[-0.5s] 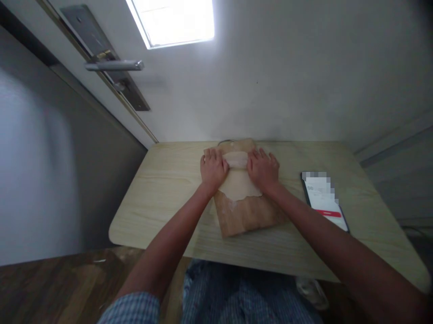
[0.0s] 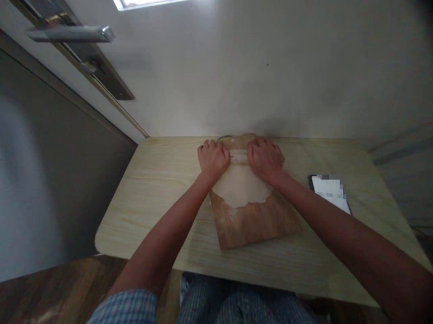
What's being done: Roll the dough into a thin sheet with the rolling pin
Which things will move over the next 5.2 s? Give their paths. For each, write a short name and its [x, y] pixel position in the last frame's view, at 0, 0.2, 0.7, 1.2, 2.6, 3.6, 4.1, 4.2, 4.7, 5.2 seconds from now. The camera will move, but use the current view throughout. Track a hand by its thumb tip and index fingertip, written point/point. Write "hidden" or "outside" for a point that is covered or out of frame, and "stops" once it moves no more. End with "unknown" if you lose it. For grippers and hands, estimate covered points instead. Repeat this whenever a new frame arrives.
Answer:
wooden rolling pin: [239, 157] [240, 155] [239, 149] [240, 148] [242, 174] [241, 184] [242, 172] [242, 170] [242, 169] [241, 172]
left hand: [225, 148]/[222, 147] [225, 142]/[223, 143] [226, 131]/[222, 136] [226, 129]/[222, 135] [230, 178]/[223, 170] [214, 175]/[214, 169] [219, 148]/[217, 148] [220, 144]/[219, 145] [221, 141]/[220, 144] [222, 158]/[221, 158]
right hand: [251, 147]/[250, 148] [249, 141]/[250, 142] [249, 131]/[249, 135] [250, 130]/[249, 134] [255, 182]/[252, 168] [263, 178]/[259, 168] [259, 153]/[257, 150] [258, 148]/[257, 147] [259, 145]/[257, 143] [257, 155]/[255, 155]

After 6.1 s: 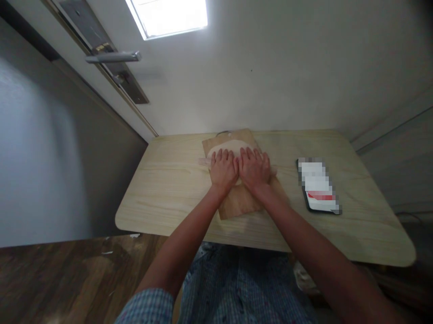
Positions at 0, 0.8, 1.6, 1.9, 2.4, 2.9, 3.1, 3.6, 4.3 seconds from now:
wooden rolling pin: [237, 166] [239, 154] [238, 161] [237, 167] [237, 163] [239, 152] [239, 150] stops
left hand: [235, 159]/[233, 153] [240, 131]/[236, 141] [236, 148]/[234, 150] [234, 162]/[233, 158] [235, 155]/[233, 149] [237, 132]/[235, 139] [238, 128]/[235, 138] [238, 122]/[236, 132] [237, 126]/[235, 134]
right hand: [240, 159]/[241, 150] [243, 132]/[245, 137] [241, 148]/[241, 148] [238, 161]/[237, 154] [239, 155]/[239, 149] [239, 133]/[242, 139] [239, 130]/[241, 136] [240, 126]/[241, 131] [240, 129]/[240, 133]

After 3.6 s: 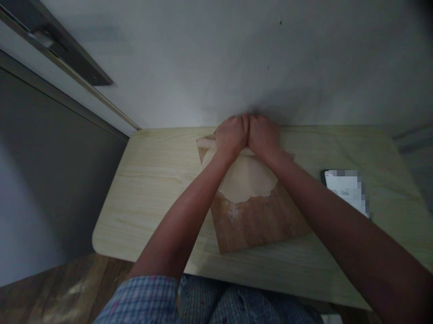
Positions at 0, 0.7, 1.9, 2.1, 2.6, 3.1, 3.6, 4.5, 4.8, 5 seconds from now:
wooden rolling pin: [245, 149] [244, 150] [238, 178] [239, 174] [241, 158] [241, 148] [242, 143] [239, 167] [240, 171] [238, 165]
left hand: [247, 115]/[241, 127] [244, 120]/[240, 130] [230, 177]/[226, 164] [229, 172]/[225, 159] [233, 142]/[228, 142] [234, 121]/[230, 125] [233, 117]/[232, 124] [229, 161]/[224, 153] [228, 170]/[222, 155] [228, 164]/[223, 154]
right hand: [248, 121]/[248, 126] [248, 125]/[247, 128] [234, 178]/[230, 167] [235, 173]/[230, 165] [237, 143]/[240, 143] [239, 122]/[242, 124] [243, 115]/[241, 119] [235, 162]/[235, 152] [235, 170]/[234, 155] [234, 164]/[233, 151]

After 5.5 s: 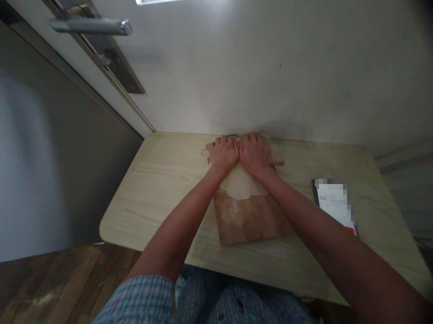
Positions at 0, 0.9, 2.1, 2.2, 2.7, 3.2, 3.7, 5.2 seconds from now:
wooden rolling pin: [242, 157] [243, 145] [243, 163] [242, 165] [241, 175] [249, 178] [253, 190] [249, 170]
left hand: [237, 142]/[233, 145] [236, 125]/[234, 132] [233, 160]/[230, 158] [233, 164]/[229, 162] [226, 182]/[228, 167] [218, 187]/[216, 183] [236, 179]/[232, 172] [238, 145]/[230, 151]
right hand: [240, 143]/[242, 144] [243, 124]/[244, 130] [238, 160]/[239, 155] [238, 164]/[239, 157] [245, 183]/[241, 169] [275, 184]/[273, 177] [285, 176]/[279, 176] [272, 145]/[273, 145]

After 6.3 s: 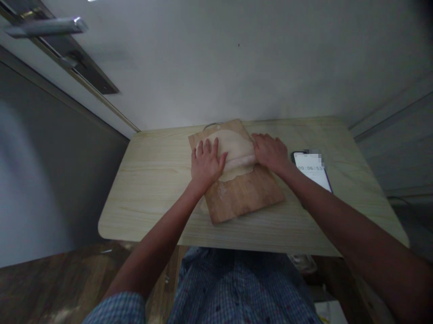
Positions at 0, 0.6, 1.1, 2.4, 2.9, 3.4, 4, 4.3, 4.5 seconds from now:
wooden rolling pin: [235, 162] [240, 170] [239, 180] [238, 181] [238, 184] [234, 192] [225, 149] stops
flat sheet of pale dough: [229, 154] [229, 154] [229, 154] [226, 126] [217, 151] [223, 162] stops
left hand: [226, 154]/[217, 140] [230, 170]/[223, 152] [229, 196]/[226, 179] [217, 107]/[214, 93] [207, 164]/[206, 162] [222, 184]/[222, 197] [208, 144]/[204, 145] [209, 134]/[206, 136] [205, 128]/[204, 134]
right hand: [256, 144]/[253, 138] [263, 155]/[260, 146] [269, 174]/[264, 164] [263, 186]/[265, 180] [264, 189]/[264, 181] [262, 190]/[263, 184] [242, 148]/[243, 141] [234, 126]/[238, 128] [233, 128]/[239, 131]

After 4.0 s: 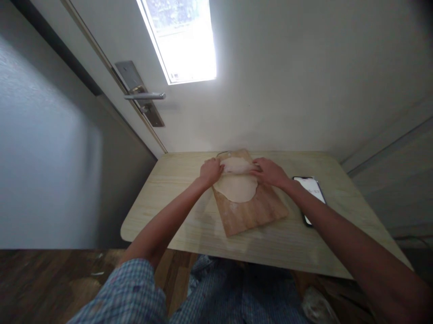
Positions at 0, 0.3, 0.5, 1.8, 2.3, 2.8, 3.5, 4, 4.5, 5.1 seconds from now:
wooden rolling pin: [237, 170] [238, 169] [237, 171] [235, 170] [235, 172] [237, 177] [239, 187] [238, 182] [237, 174] [238, 172]
left hand: [224, 165]/[220, 165] [225, 157]/[222, 159] [222, 153]/[220, 157] [220, 154]/[216, 156] [222, 158]/[219, 157] [225, 171]/[223, 167] [226, 188]/[221, 177] [224, 175]/[222, 168] [223, 161]/[219, 160] [223, 156]/[221, 158]
right hand: [251, 170]/[252, 165] [245, 153]/[248, 155] [244, 155]/[248, 158] [244, 156]/[250, 156] [246, 159]/[246, 157] [248, 171]/[248, 166] [252, 190]/[249, 180] [250, 178]/[249, 171] [244, 162]/[247, 156] [245, 155]/[249, 156]

